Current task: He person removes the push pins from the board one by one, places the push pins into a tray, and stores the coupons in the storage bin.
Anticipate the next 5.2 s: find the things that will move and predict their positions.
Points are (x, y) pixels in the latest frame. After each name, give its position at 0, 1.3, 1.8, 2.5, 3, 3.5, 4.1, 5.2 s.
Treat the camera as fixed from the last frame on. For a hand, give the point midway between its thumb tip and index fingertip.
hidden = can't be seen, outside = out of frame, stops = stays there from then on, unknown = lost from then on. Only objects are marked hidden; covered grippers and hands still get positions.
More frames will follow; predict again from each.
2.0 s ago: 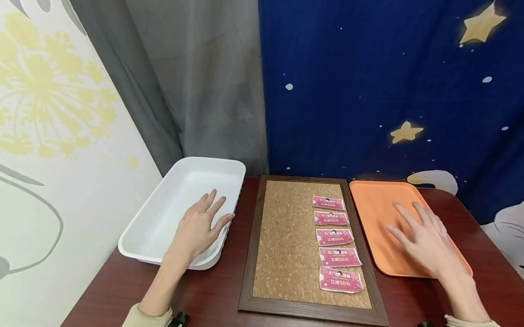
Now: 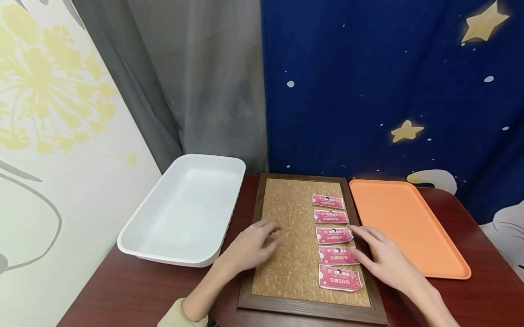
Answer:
pink coupon: (340, 280) (340, 280) (340, 280) (338, 280) (338, 280) (338, 280) (338, 280) (330, 265)
metal push pin: (337, 272) (337, 270) (337, 270) (337, 270) (337, 270) (337, 269) (338, 269) (348, 254)
left hand: (278, 235) (307, 264) (314, 270) (317, 272) (318, 273) (317, 273) (317, 273) (308, 262)
right hand: (345, 239) (336, 273) (336, 272) (335, 272) (334, 272) (336, 273) (337, 273) (346, 259)

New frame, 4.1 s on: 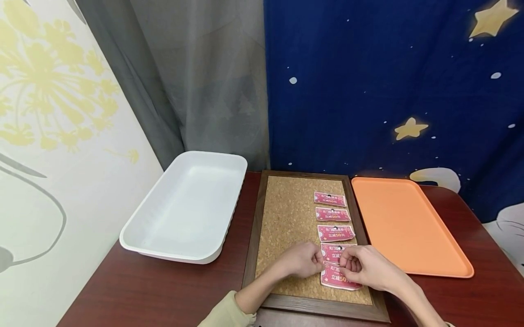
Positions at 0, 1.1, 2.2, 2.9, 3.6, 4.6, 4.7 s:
pink coupon: (340, 278) (331, 264) (290, 225) (255, 207) (219, 200) (194, 211) (194, 212)
metal push pin: (340, 267) (350, 253) (366, 236) (379, 221) (393, 217) (420, 228) (421, 229)
left hand: (318, 271) (310, 261) (269, 224) (233, 211) (198, 206) (173, 216) (172, 217)
right hand: (339, 271) (348, 257) (365, 236) (379, 220) (392, 217) (422, 229) (424, 229)

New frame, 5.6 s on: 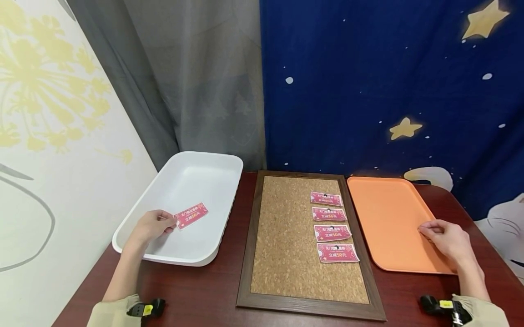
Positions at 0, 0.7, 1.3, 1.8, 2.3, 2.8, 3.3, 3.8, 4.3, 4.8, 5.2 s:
left hand: (167, 222) (165, 214) (181, 208) (195, 207) (211, 207) (234, 213) (258, 223) (278, 234) (295, 244) (308, 250) (314, 250)
right hand: (421, 228) (420, 224) (408, 217) (396, 214) (383, 216) (362, 223) (344, 233) (334, 243) (334, 249) stops

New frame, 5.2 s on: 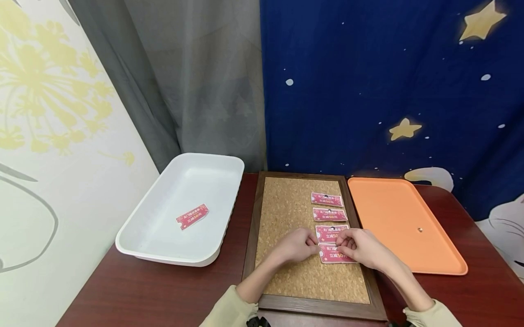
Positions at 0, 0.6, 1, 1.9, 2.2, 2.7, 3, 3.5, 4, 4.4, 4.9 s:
pink coupon: (337, 255) (337, 254) (337, 255) (336, 254) (337, 254) (335, 252) (329, 247) (311, 238) (287, 223) (267, 214) (239, 202)
metal push pin: (337, 248) (336, 247) (336, 246) (336, 247) (337, 246) (340, 242) (342, 236) (350, 231) (363, 224) (373, 220) (387, 221)
left hand: (314, 251) (318, 252) (318, 252) (315, 251) (315, 252) (312, 250) (308, 246) (290, 237) (264, 224) (245, 217) (217, 209)
right hand: (334, 250) (333, 249) (334, 250) (335, 251) (335, 250) (337, 245) (340, 239) (348, 233) (361, 226) (371, 222) (386, 221)

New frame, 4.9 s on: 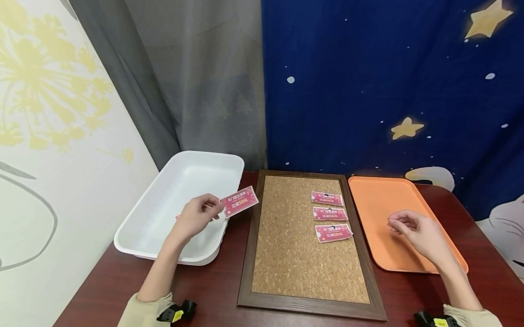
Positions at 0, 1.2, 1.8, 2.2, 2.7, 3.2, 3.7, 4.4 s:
pink coupon: (239, 202) (192, 210) (193, 217) stops
metal push pin: (388, 221) (429, 236) (425, 238) stops
left hand: (217, 208) (170, 216) (170, 226) (167, 223) (166, 215) (186, 210) (208, 205) (247, 205)
right hand: (387, 221) (431, 234) (428, 238) (428, 237) (426, 233) (414, 224) (396, 219) (368, 215)

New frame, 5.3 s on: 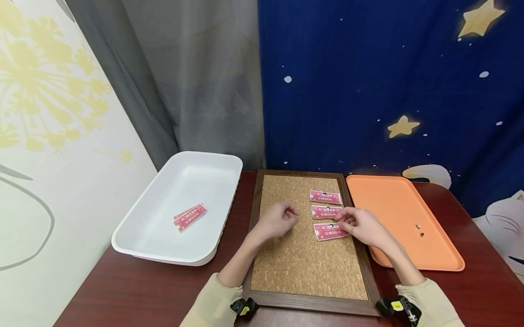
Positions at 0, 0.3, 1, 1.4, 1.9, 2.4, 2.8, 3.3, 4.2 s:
pink coupon: (332, 232) (332, 232) (331, 233) (332, 233) (331, 233) (331, 232) (331, 232) (324, 227) (291, 209)
metal push pin: (331, 225) (331, 225) (331, 225) (330, 225) (330, 225) (332, 224) (333, 223) (347, 219) (370, 217)
left hand: (293, 218) (301, 220) (311, 228) (312, 229) (310, 229) (310, 229) (308, 229) (302, 224) (269, 210)
right hand: (333, 223) (331, 225) (328, 226) (329, 226) (329, 227) (328, 227) (331, 225) (345, 222) (368, 219)

